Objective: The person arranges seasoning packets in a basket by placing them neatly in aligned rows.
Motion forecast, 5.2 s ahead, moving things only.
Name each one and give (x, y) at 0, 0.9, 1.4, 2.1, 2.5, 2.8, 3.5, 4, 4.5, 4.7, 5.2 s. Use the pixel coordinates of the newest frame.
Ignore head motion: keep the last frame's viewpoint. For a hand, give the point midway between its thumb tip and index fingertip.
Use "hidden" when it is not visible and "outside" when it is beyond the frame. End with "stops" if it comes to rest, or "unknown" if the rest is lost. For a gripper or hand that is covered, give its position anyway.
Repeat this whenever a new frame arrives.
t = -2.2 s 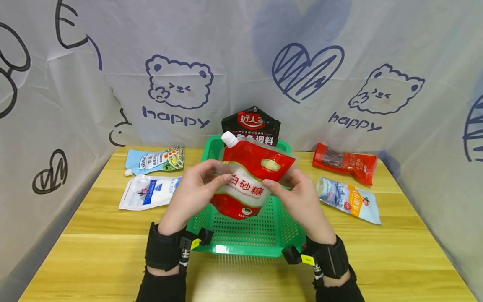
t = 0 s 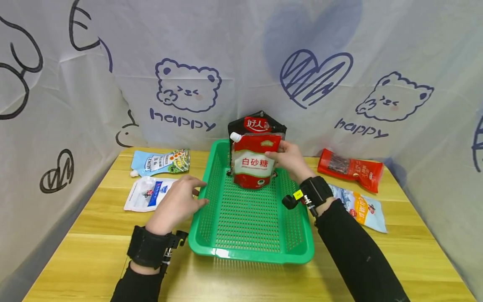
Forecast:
red dried chili pouch: (350, 169) (350, 169) (350, 169) (350, 169) (347, 173) (348, 173) (355, 167) (355, 168) hidden (346, 196) (290, 186)
right hand: (264, 149) (285, 140) (333, 133) (338, 168) (339, 172) (340, 172) (342, 163) (337, 161) (320, 161) (308, 165) (281, 177)

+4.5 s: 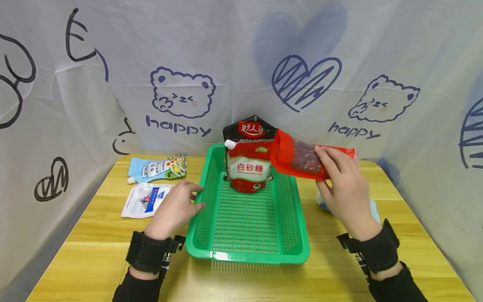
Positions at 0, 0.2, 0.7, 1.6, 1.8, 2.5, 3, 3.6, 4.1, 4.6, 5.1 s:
red dried chili pouch: hidden (304, 165) (273, 175) (274, 172) (270, 175) (255, 192) (249, 190) (244, 185) (244, 184) (252, 189) (254, 196)
left hand: (203, 195) (203, 195) (203, 195) (205, 179) (210, 175) (225, 182) (220, 182) (213, 178) (214, 179) (218, 182) (220, 187)
right hand: (313, 161) (301, 164) (274, 177) (273, 181) (269, 183) (258, 192) (257, 194) (283, 169) (276, 173) stops

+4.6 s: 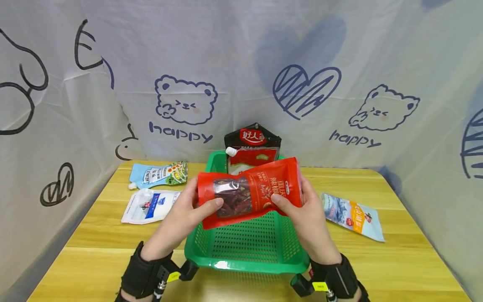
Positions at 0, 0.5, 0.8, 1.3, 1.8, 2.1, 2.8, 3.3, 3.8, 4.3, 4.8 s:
red dried chili pouch: (249, 193) (251, 202) (250, 209) (251, 204) (252, 193) (256, 195) (249, 208) (245, 223) (246, 225) (244, 199) (247, 186)
left hand: (219, 187) (220, 193) (225, 203) (225, 202) (225, 196) (229, 199) (230, 196) (234, 202) (234, 206) (231, 184) (235, 172)
right hand: (278, 179) (277, 182) (273, 186) (278, 182) (271, 186) (268, 189) (256, 203) (248, 215) (252, 213) (281, 188) (288, 188)

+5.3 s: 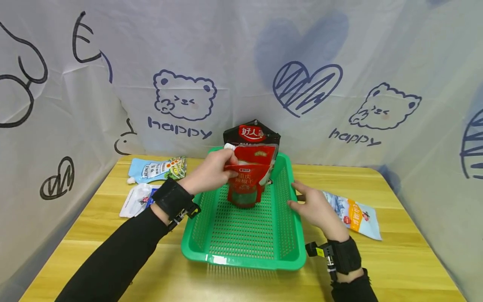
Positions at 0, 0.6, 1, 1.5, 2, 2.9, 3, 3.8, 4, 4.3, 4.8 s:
light blue and orange salt pouch: (352, 215) (352, 215) (352, 215) (352, 215) (352, 215) (352, 215) (352, 215) (352, 215) (327, 201) stops
left hand: (235, 170) (238, 169) (235, 166) (209, 164) (196, 176) (202, 187) stops
right hand: (286, 189) (286, 189) (286, 189) (286, 190) (286, 189) (292, 181) (299, 179) (315, 196) (317, 200) (320, 202) (320, 198)

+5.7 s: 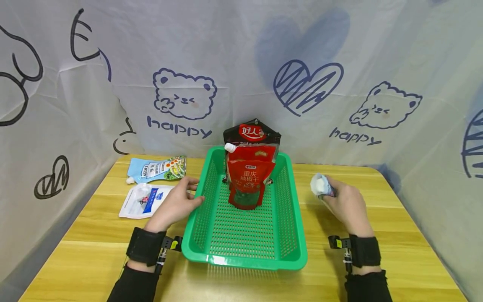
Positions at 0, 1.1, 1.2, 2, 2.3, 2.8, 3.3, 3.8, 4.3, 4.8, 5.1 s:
light blue and orange salt pouch: (325, 187) (317, 185) (313, 186) (282, 204) (269, 212) (261, 217) (262, 219) (256, 213) (259, 206) (262, 200) (258, 208)
left hand: (202, 187) (202, 187) (202, 187) (213, 183) (235, 197) (255, 213) (246, 213) (236, 205) (240, 207) (240, 198) (241, 193)
right hand: (320, 184) (312, 175) (309, 177) (281, 194) (270, 201) (262, 207) (259, 206) (254, 209) (259, 205) (269, 193) (262, 198)

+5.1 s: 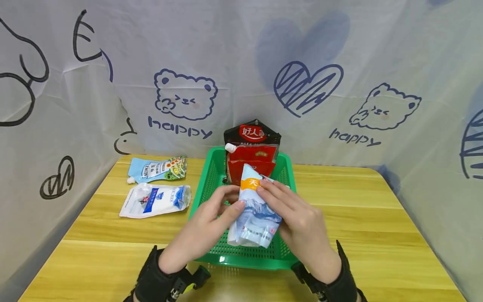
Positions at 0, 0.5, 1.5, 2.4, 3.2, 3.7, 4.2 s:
light blue and orange salt pouch: (257, 207) (254, 213) (255, 208) (259, 209) (254, 224) (259, 218) (253, 202)
left hand: (241, 193) (243, 195) (238, 192) (246, 203) (239, 207) (229, 200) (203, 192)
right hand: (261, 198) (257, 203) (283, 179) (279, 194) (264, 206) (266, 198) (259, 185)

